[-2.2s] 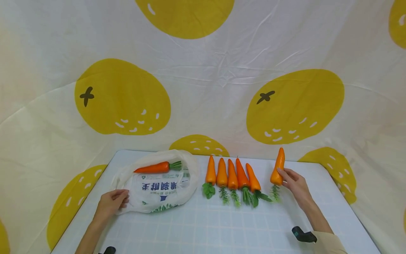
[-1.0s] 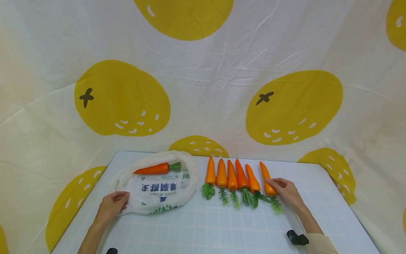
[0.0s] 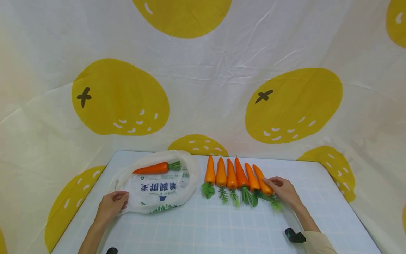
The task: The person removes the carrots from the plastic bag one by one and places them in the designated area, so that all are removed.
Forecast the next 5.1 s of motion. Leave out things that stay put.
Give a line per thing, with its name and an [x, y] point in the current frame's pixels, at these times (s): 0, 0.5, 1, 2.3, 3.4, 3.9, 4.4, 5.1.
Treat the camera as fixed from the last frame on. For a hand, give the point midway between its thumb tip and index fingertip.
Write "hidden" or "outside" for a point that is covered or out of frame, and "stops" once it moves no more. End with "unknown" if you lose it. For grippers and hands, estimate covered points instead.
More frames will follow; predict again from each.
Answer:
left hand: [123, 197] [124, 196] [123, 197] [124, 197] [130, 187] [130, 172] [134, 165] [136, 162]
right hand: [267, 183] [267, 175] [257, 171] [216, 166] [180, 167] [171, 169] [162, 171] [155, 172]

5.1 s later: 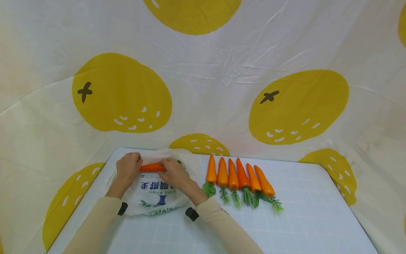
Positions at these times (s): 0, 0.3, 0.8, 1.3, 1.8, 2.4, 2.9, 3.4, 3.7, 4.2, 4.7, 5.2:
dark orange carrot with green stalks: [154, 167] [153, 167] [152, 168] [152, 167] [151, 169] [150, 172] [151, 175] [150, 174] [151, 171] [163, 161] [180, 154] [192, 153]
right hand: [156, 170] [154, 171] [151, 172] [151, 171] [151, 172] [149, 174] [152, 176] [153, 176] [154, 174] [160, 167] [176, 157] [190, 153]

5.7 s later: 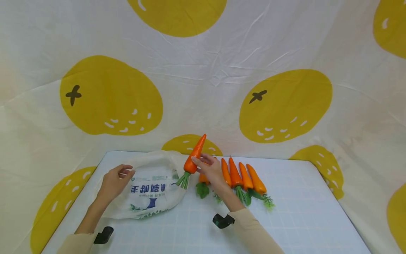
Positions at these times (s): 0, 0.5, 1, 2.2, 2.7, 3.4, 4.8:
dark orange carrot with green stalks: [195, 156] [207, 160] [220, 161] [263, 163] [275, 168] [277, 176] [268, 180]
left hand: [130, 172] [133, 182] [126, 191] [109, 203] stops
right hand: [194, 156] [207, 161] [221, 163] [266, 164] [279, 169] [282, 178] [271, 182]

